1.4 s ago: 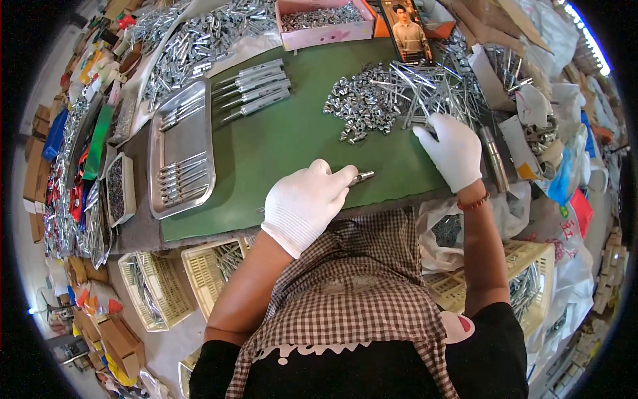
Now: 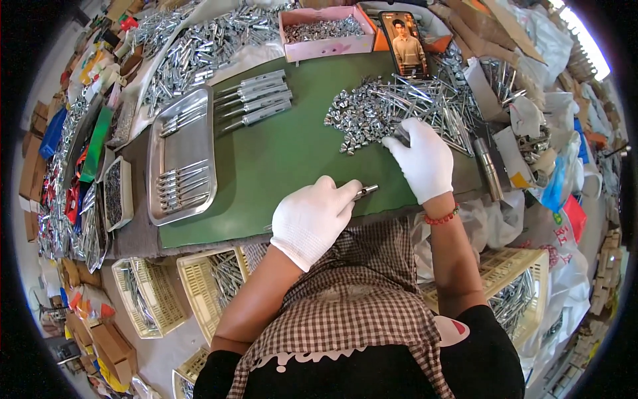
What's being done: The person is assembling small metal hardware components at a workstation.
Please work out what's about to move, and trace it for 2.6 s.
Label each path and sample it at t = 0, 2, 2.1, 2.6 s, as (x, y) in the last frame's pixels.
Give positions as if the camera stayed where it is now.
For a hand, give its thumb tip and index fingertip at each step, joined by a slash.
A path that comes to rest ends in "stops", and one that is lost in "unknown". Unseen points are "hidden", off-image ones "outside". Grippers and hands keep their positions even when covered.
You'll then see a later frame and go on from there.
right hand: (387, 139)/(403, 138) (374, 186)/(374, 181) (373, 188)/(373, 183) (369, 192)/(372, 185)

